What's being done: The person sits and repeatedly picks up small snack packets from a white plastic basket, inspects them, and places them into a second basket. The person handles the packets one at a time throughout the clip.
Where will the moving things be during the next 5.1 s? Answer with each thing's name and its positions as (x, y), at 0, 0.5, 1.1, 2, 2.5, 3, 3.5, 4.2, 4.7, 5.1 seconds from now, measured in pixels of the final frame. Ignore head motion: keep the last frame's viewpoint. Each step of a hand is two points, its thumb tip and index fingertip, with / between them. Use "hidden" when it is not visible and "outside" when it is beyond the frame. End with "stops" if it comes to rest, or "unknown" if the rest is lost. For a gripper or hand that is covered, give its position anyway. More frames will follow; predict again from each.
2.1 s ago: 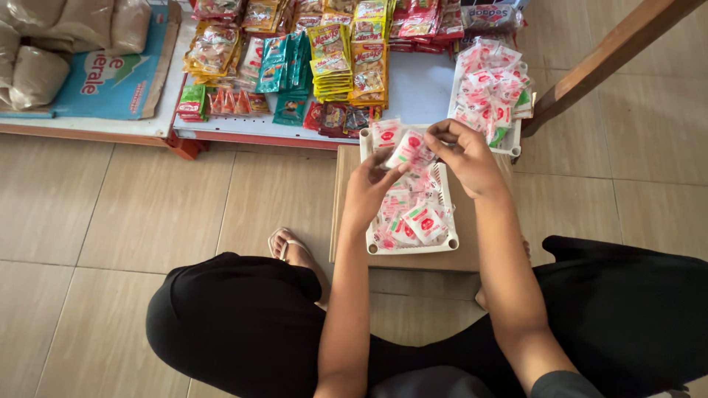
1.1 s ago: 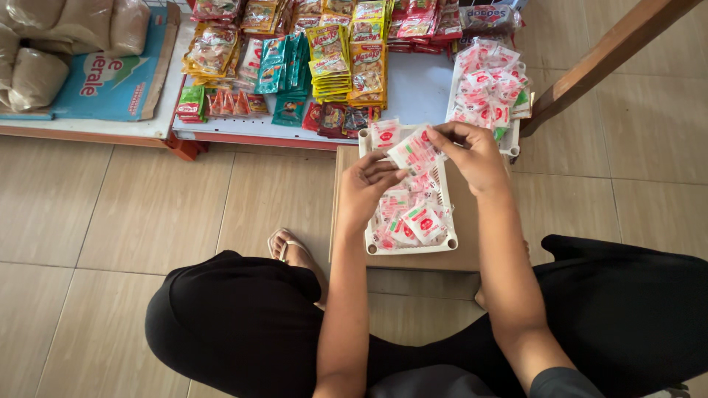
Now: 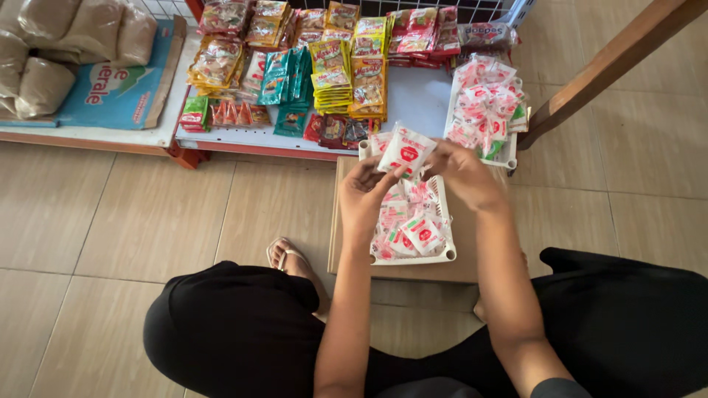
white and red seasoning sachet: (406, 151) (397, 163) (404, 143) (385, 146) stops
white and red seasoning sachet: hidden hidden hidden hidden hidden hidden (392, 197) (388, 182) (387, 180) (392, 167)
left hand: (399, 172)/(392, 157) (392, 174)/(384, 158) (352, 160)/(363, 152) (359, 167)/(371, 169) (362, 168)/(370, 168) (352, 166)/(362, 161) (358, 166)/(370, 161) (366, 166)/(377, 158) (377, 170)/(371, 149) (405, 185)/(389, 158)
right hand: (431, 155)/(415, 146) (411, 174)/(405, 166) (412, 156)/(426, 145) (396, 158)/(403, 152) (396, 160)/(404, 144) (416, 160)/(419, 150) (389, 197)/(393, 177) (408, 196)/(404, 176) (404, 180)/(403, 167) (412, 169)/(413, 157)

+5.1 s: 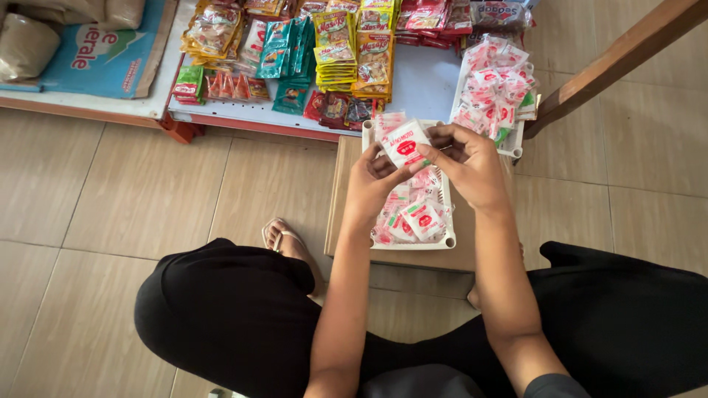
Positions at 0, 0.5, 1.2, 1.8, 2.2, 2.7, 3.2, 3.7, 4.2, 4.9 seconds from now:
white and red seasoning sachet: (406, 146) (406, 143) (388, 138) (393, 130) stops
white and red seasoning sachet: hidden hidden hidden hidden hidden (396, 192) (406, 146) (394, 142) (402, 134) (360, 137)
left hand: (414, 167)/(398, 139) (402, 157)/(396, 146) (371, 165)/(370, 156) (383, 165)/(378, 159) (382, 163)/(378, 158) (358, 141)/(368, 136) (365, 148)/(374, 149) (378, 147)/(377, 132) (385, 152)/(379, 140) (364, 145)/(356, 136)
right hand: (422, 151)/(424, 139) (421, 158)/(423, 149) (402, 149)/(405, 143) (400, 145)/(409, 133) (399, 147)/(411, 129) (391, 197)/(394, 178) (419, 149)/(426, 140) (413, 174)/(413, 135) (416, 142)/(419, 124) (384, 194)/(393, 154)

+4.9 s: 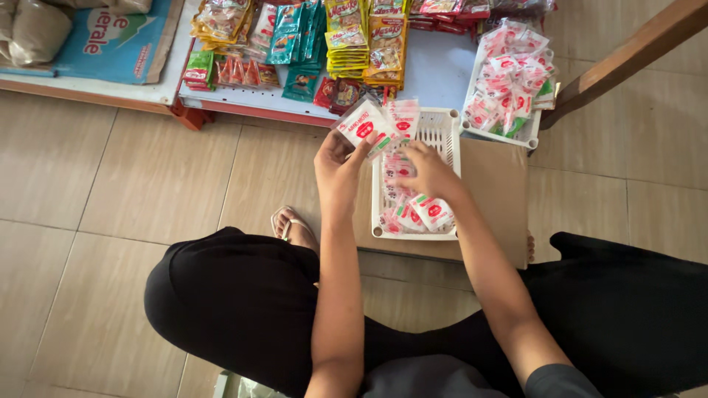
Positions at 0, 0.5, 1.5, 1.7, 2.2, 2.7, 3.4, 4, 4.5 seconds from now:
white and red seasoning sachet: (367, 128) (368, 127) (372, 129) (374, 128) (377, 132) (401, 137) (402, 125) stops
small bunch of white and red sachets: (396, 172) (395, 178) (419, 166) (401, 197) (402, 206) stops
left hand: (371, 136)/(363, 127) (374, 136)/(366, 126) (377, 136)/(370, 125) (376, 135)/(370, 126) (381, 139)/(372, 126) (403, 150)/(384, 131) (389, 156)/(372, 141) (390, 157)/(377, 145) (390, 156)/(382, 148)
right hand: (391, 187)/(401, 146) (392, 202)/(389, 160) (431, 163)/(423, 150) (418, 196)/(410, 182) (402, 180)/(410, 182) (418, 141)/(423, 136) (410, 131)/(418, 131) (402, 142)/(426, 120) (398, 144)/(420, 128)

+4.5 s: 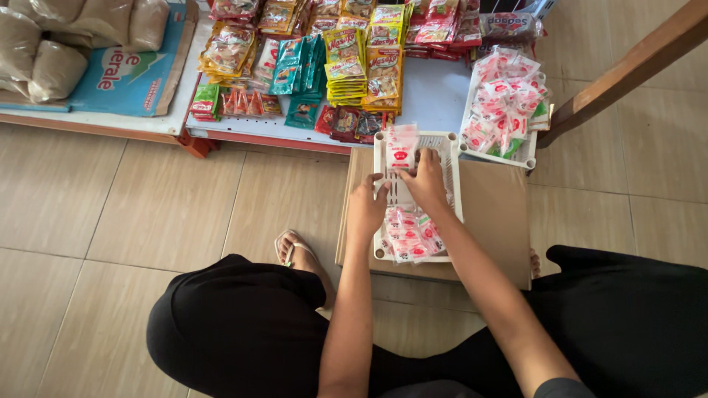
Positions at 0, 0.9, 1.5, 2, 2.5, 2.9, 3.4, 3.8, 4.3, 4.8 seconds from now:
white and red seasoning sachet: hidden hidden hidden (424, 191) (424, 191) (430, 170) (406, 149) (406, 149) (408, 157) (412, 159)
left hand: (388, 184)/(379, 176) (387, 184)/(383, 180) (378, 179)/(375, 176) (369, 167)/(368, 159) (381, 165)/(386, 157) (410, 195)/(391, 155) (405, 163)/(409, 163) (407, 168)/(408, 162) (408, 170)/(406, 164) (403, 167)/(396, 158)
right hand: (395, 170)/(417, 154) (397, 169)/(420, 149) (401, 168)/(413, 154) (414, 167)/(430, 148) (433, 189)/(446, 178) (430, 166)/(437, 162) (438, 140)/(438, 130) (424, 147)/(428, 135) (424, 156)/(422, 142) (422, 169)/(418, 161)

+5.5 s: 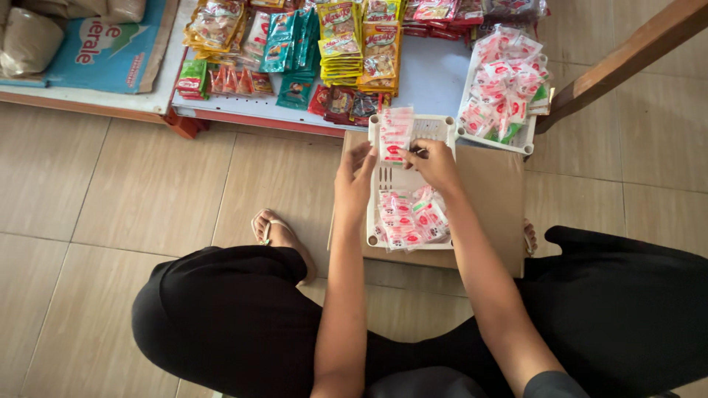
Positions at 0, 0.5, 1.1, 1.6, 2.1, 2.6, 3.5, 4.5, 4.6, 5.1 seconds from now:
white and red seasoning sachet: (395, 148) (392, 145) (397, 138) (396, 136) stops
left hand: (373, 152)/(368, 144) (377, 177)/(362, 151) (372, 190)/(380, 160) (373, 188)/(384, 162) (372, 186)/(385, 158) (372, 186)/(384, 158) (375, 175)/(369, 153) (363, 161)/(361, 148) (357, 155)/(358, 144) (359, 152)/(363, 141)
right hand: (401, 152)/(405, 156) (386, 161)/(413, 143) (393, 151)/(415, 134) (389, 150)/(416, 133) (389, 149)/(419, 131) (390, 155)/(416, 126) (452, 154)/(457, 149) (416, 183)/(416, 160) (402, 205)/(396, 180) (400, 183)/(400, 176)

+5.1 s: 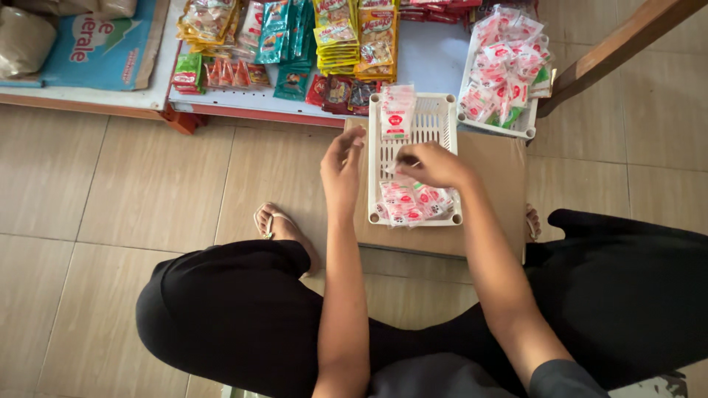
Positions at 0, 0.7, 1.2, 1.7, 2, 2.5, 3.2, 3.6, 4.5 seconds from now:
white and red seasoning sachet: (403, 172) (408, 136) (414, 114) (399, 125) (396, 128) stops
white and red seasoning sachet: hidden (431, 169) (431, 169) (431, 169) (431, 169) (431, 169) (431, 169) (432, 165) (429, 147)
left hand: (357, 142)/(360, 131) (402, 154)/(398, 150) (382, 154)/(368, 136) (386, 161)/(373, 150) (386, 160)/(375, 151) (388, 160)/(376, 151) (367, 144)/(368, 135) (375, 144)/(376, 136) (424, 160)/(415, 145)
right hand: (400, 173)/(399, 166) (416, 150)/(416, 140) (418, 129)/(422, 125) (403, 138)/(416, 126) (393, 144)/(419, 121) (392, 145)/(416, 135) (432, 150)/(434, 140) (444, 165)/(434, 154) (438, 134)/(437, 129)

